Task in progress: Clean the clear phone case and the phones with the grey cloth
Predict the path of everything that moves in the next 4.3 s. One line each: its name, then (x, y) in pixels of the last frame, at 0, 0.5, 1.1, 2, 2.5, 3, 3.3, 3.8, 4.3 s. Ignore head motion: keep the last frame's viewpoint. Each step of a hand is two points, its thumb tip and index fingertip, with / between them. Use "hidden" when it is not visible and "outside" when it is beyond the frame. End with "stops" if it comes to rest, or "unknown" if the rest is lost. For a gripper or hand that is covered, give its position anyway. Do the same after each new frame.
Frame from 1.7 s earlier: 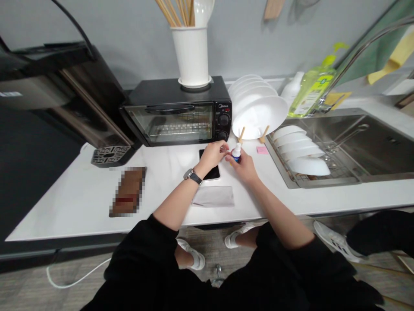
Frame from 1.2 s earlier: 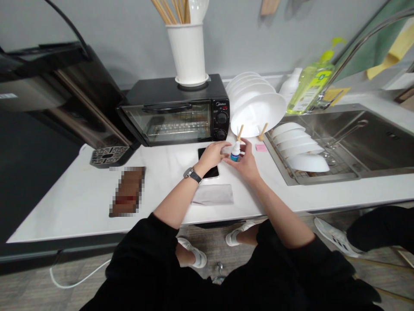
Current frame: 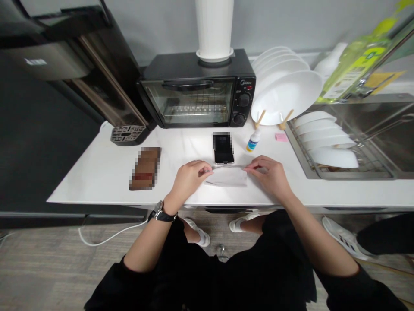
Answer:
grey cloth: (227, 176) (228, 173) (228, 177) (229, 187) (232, 210) (231, 189) (229, 187) (226, 186) (226, 183)
left hand: (212, 173)/(211, 173) (213, 171)/(215, 171) (212, 175)/(213, 177) (213, 176)/(210, 177) (213, 199)/(214, 187) (224, 193)/(227, 178) (219, 193)/(225, 175) (222, 195)/(224, 166) (219, 200)/(222, 168)
right hand: (244, 168)/(247, 170) (246, 164)/(246, 167) (249, 171)/(246, 171) (239, 171)/(240, 173) (256, 188)/(253, 178) (242, 184)/(235, 175) (237, 186)/(234, 173) (230, 185)/(226, 165) (236, 187)/(231, 167)

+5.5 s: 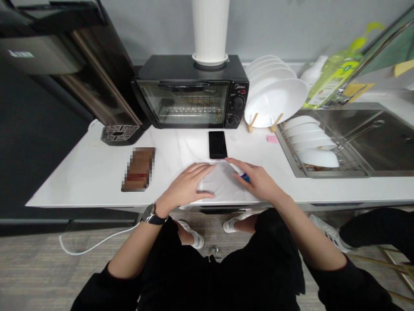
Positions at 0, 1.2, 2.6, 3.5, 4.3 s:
small white spray bottle with blue label: (246, 178) (246, 177) (265, 135) stops
left hand: (214, 199)/(217, 166) (212, 190)/(212, 160) (208, 182)/(212, 164) (218, 152)/(211, 128) (216, 159)/(217, 131)
right hand: (235, 177)/(225, 162) (237, 172)/(229, 161) (255, 139)/(276, 116) (250, 161)/(243, 161) (229, 147)/(221, 140)

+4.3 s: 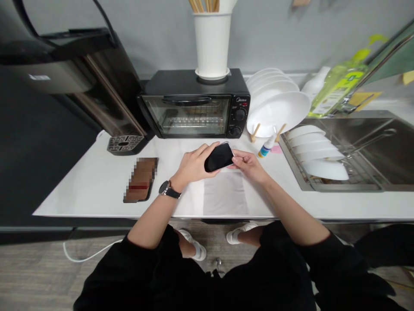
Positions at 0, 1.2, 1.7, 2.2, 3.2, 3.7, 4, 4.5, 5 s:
grey cloth: (224, 194) (224, 194) (224, 194) (224, 194) (224, 194) (224, 194) (224, 194) (245, 186) (223, 181)
black smartphone: (219, 157) (222, 163) (223, 162) (217, 152) (217, 155) (210, 158) stops
clear phone case: hidden hidden (232, 150) (227, 148) (232, 148) (223, 161) (211, 163) (219, 182) (223, 187)
left hand: (218, 169)/(219, 142) (217, 172)/(223, 148) (224, 176)/(222, 147) (224, 164)/(214, 137) (218, 166)/(218, 148) (204, 141)/(215, 135) (212, 149)/(219, 140) (208, 167)/(217, 161) (211, 170)/(222, 163)
right hand: (231, 160)/(223, 151) (229, 148)/(223, 154) (229, 143)/(224, 154) (224, 155)/(218, 148) (241, 141)/(243, 126) (229, 150)/(226, 135) (230, 165)/(233, 144) (263, 182)/(261, 181) (221, 180)/(215, 171)

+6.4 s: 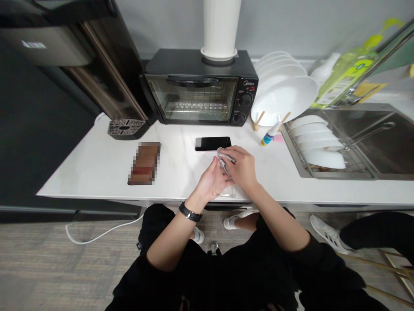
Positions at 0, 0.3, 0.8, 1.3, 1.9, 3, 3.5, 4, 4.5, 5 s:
grey cloth: (225, 162) (222, 180) (229, 171) (225, 159) (228, 187) (219, 186) (229, 162) (219, 163) (232, 188) (226, 159)
left hand: (217, 157)/(231, 155) (213, 156)/(222, 149) (213, 154)/(222, 147) (217, 157)/(227, 151) (212, 155)/(220, 147) (209, 156)/(218, 148) (214, 156)/(224, 149) (214, 160)/(222, 151) (212, 155)/(220, 147) (216, 156)/(226, 150)
right hand: (223, 155)/(217, 152) (218, 175)/(210, 172) (232, 167)/(225, 167) (222, 154)/(218, 152) (227, 186)/(223, 185) (220, 186)/(213, 184) (231, 159)/(224, 156) (221, 161)/(212, 157) (232, 187)/(225, 188) (230, 155)/(222, 151)

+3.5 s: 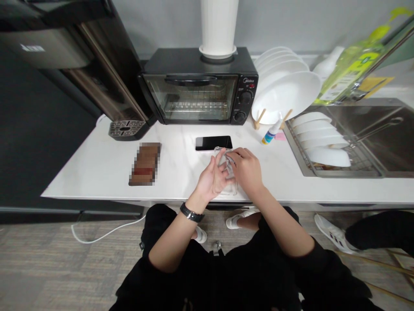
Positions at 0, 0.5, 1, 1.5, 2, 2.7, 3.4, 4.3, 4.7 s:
grey cloth: (230, 162) (219, 163) (233, 188) (226, 159) (221, 180) (231, 161) (220, 176) (226, 154) (222, 174)
right hand: (231, 159)/(225, 156) (222, 161)/(212, 156) (233, 187)/(226, 188) (231, 154)/(222, 151) (222, 177)/(214, 174) (235, 159)/(227, 156) (224, 176)/(213, 170) (232, 155)/(221, 149) (225, 175)/(214, 169)

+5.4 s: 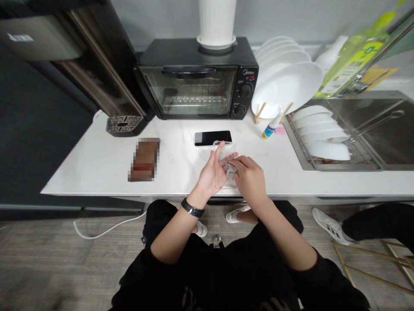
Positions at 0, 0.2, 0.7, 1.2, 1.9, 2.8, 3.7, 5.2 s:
grey cloth: (230, 170) (227, 157) (220, 170) (232, 179) (220, 153) (231, 163) (223, 179) (220, 167)
right hand: (237, 168)/(227, 164) (234, 154)/(225, 148) (221, 167)/(213, 162) (237, 179)/(228, 177) (223, 152)/(213, 147) (236, 162)/(227, 158) (225, 178)/(214, 174) (224, 166)/(213, 161)

